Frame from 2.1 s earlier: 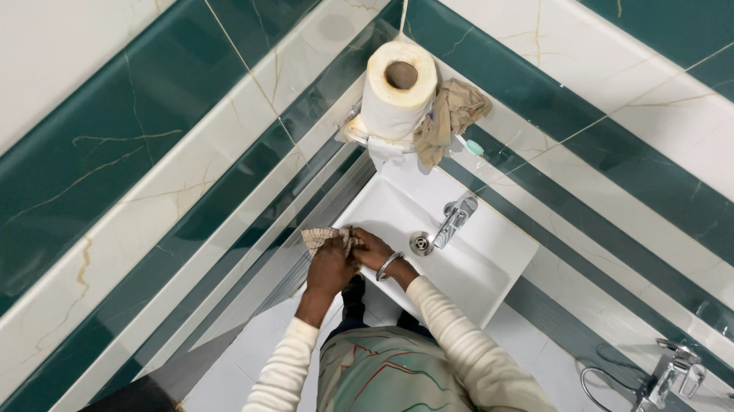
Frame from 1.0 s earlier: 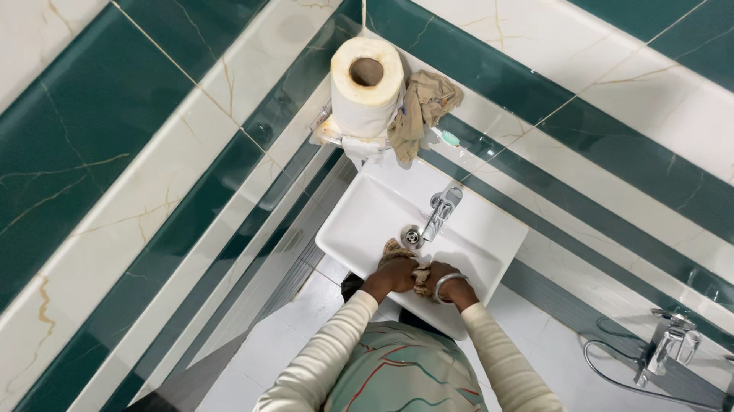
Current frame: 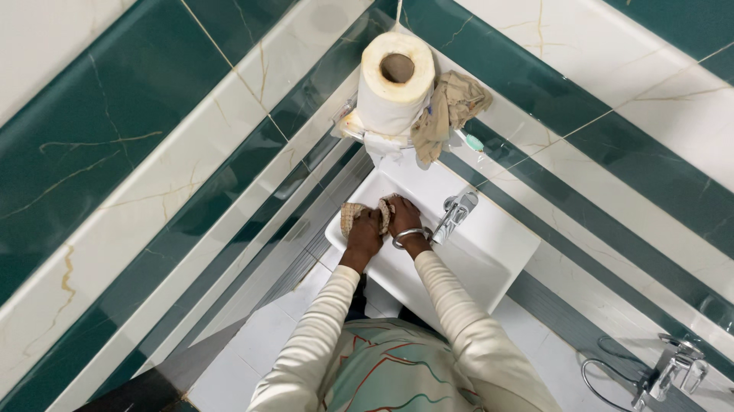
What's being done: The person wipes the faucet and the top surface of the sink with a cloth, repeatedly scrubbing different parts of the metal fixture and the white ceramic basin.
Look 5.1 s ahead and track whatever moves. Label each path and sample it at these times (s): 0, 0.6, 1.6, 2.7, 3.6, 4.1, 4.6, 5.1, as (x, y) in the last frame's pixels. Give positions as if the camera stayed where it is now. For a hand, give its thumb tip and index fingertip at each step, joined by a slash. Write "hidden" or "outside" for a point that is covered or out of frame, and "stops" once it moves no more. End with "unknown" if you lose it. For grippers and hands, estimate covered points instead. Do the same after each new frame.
yellow checked cloth: (362, 215) (350, 227) (338, 230) (347, 233) (369, 251) (331, 241) (392, 290) (354, 250)
left hand: (378, 233)/(379, 211) (341, 249)/(346, 223) (329, 246)/(329, 224) (341, 253)/(339, 229) (380, 269)/(363, 245) (313, 264)/(319, 234) (381, 298)/(376, 267) (343, 263)/(336, 235)
right hand: (388, 214)/(390, 200) (350, 228)/(357, 210) (344, 236)/(343, 216) (356, 233)/(350, 227) (389, 267)/(390, 261) (330, 258)/(329, 247) (408, 308)/(414, 317) (358, 266)/(368, 272)

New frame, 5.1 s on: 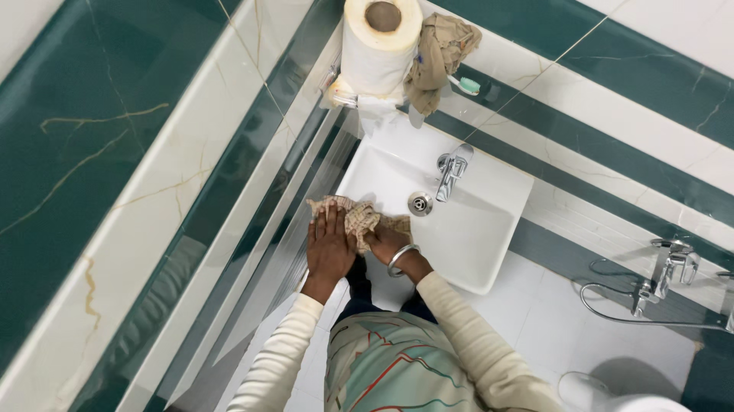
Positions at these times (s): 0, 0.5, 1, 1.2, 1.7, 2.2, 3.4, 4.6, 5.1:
yellow checked cloth: (359, 219) (389, 239) (389, 220) (389, 212) (416, 247) (376, 226) (446, 236) (456, 267) (463, 258)
left hand: (352, 232)/(339, 207) (377, 241)/(357, 228) (378, 219)/(363, 202) (383, 216)/(372, 197) (406, 248)/(385, 233) (366, 236)/(346, 215) (436, 250)/(426, 236) (437, 257)/(430, 253) (453, 255)/(441, 223)
right hand: (366, 234)/(376, 238) (401, 254)/(413, 252) (393, 234)/(400, 235) (395, 236)/(398, 236) (425, 264)/(431, 271) (390, 243)/(397, 246) (455, 263)/(461, 246) (506, 277)/(499, 261) (494, 260)/(494, 241)

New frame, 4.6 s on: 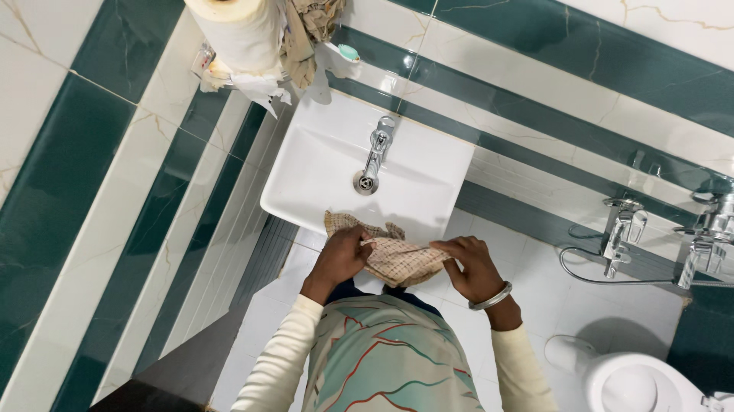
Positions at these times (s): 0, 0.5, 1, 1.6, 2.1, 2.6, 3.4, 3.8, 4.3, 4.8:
yellow checked cloth: (392, 255) (407, 243) (411, 242) (401, 242) (400, 248) (453, 176) (372, 233) (367, 224) (325, 199) (364, 219)
left hand: (374, 246)/(368, 242) (397, 241)/(386, 208) (394, 220)/(390, 222) (367, 233)/(362, 244) (370, 248)/(359, 236) (389, 195)/(389, 206) (325, 245)/(314, 241) (323, 256)/(293, 245) (307, 213)/(304, 202) (372, 246)/(365, 237)
right hand: (445, 262)/(434, 246) (436, 243)/(436, 223) (451, 227)/(457, 218) (434, 252)/(428, 257) (435, 250)/(435, 266) (421, 214)/(431, 209) (384, 297)/(378, 288) (377, 270)/(380, 236) (316, 237)/(316, 204) (368, 273)/(385, 238)

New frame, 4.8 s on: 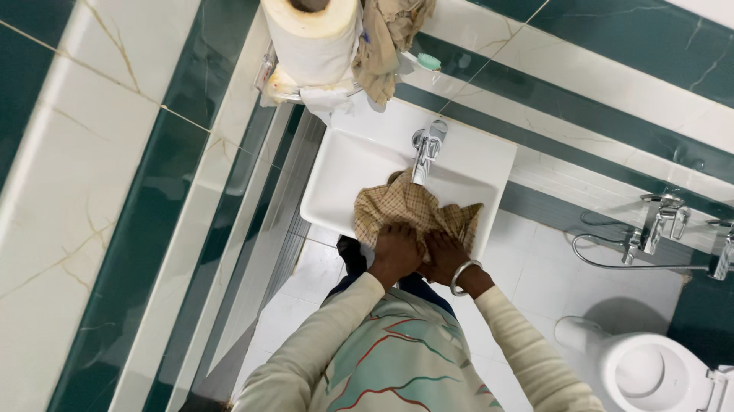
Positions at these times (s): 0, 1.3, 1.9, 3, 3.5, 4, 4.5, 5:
yellow checked cloth: (408, 214) (361, 197) (409, 213) (432, 202) (395, 210) (400, 5) outside outside
plain beige rag: (390, 41) (390, 41) (390, 41) (390, 41) (390, 41) (390, 41) (390, 41) (390, 11)
left hand: (421, 242)/(410, 233) (371, 220)/(358, 197) (406, 241)/(396, 223) (439, 234)/(430, 202) (391, 204)/(386, 193) (390, 50)/outside outside (405, 64)/(374, 37)
right hand: (413, 268)/(426, 232) (376, 245)/(384, 218) (424, 245)/(422, 234) (445, 216)/(445, 204) (402, 214)/(399, 193) (379, 40)/outside outside outside

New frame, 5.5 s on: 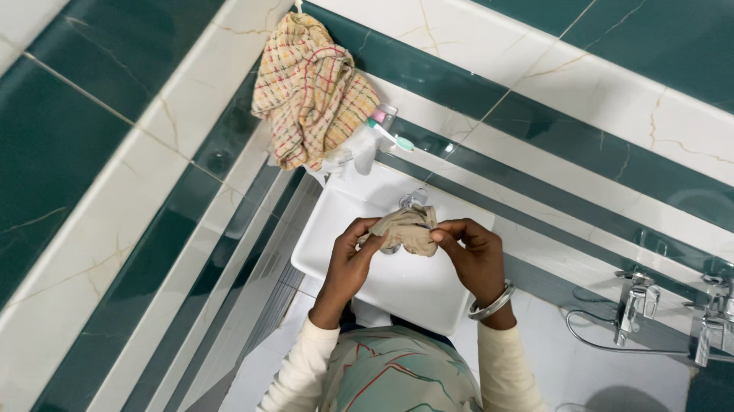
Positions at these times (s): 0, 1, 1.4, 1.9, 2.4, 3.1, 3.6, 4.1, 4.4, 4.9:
plain beige rag: (406, 229) (377, 283) (347, 251) (427, 285) (336, 263) (343, 217) (403, 267) (350, 212) (328, 240) (329, 227)
left hand: (381, 237)/(387, 224) (364, 266)/(355, 258) (348, 253)/(349, 242) (418, 307)/(421, 282) (323, 284)/(322, 267) (336, 243)/(336, 217) (392, 284)/(390, 277) (339, 209)/(340, 204) (312, 239)/(317, 225) (316, 256)/(318, 240)
right hand: (436, 236)/(437, 230) (392, 288)/(384, 277) (333, 282)/(334, 272) (424, 311)/(425, 307) (330, 284)/(326, 279) (341, 233)/(339, 218) (396, 283)/(403, 260) (349, 210)/(352, 207) (323, 239)/(326, 235) (325, 246)/(321, 234)

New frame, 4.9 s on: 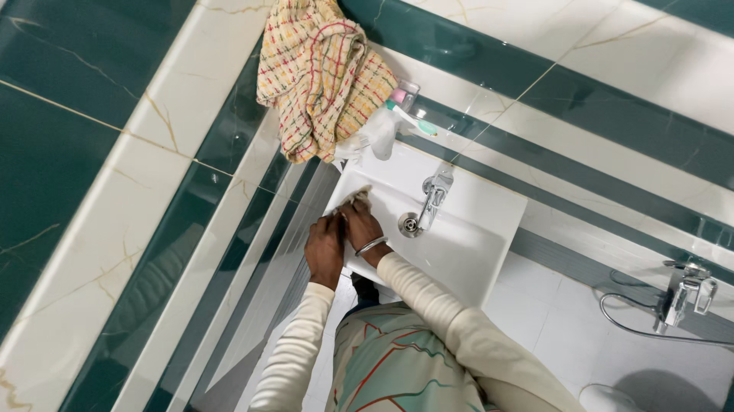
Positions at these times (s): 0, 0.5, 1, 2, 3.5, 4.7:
plain beige rag: (350, 201) (392, 198) (467, 244) (380, 224) (374, 217) (371, 171)
left hand: (337, 233)/(339, 216) (388, 226)/(384, 206) (463, 270)/(468, 249) (374, 235)/(365, 236) (365, 244)/(361, 234) (365, 184)/(361, 165)
right hand: (346, 222)/(342, 210) (391, 211)/(393, 203) (471, 261)/(483, 253) (381, 232)/(384, 218) (380, 237)/(374, 221) (374, 181)/(379, 174)

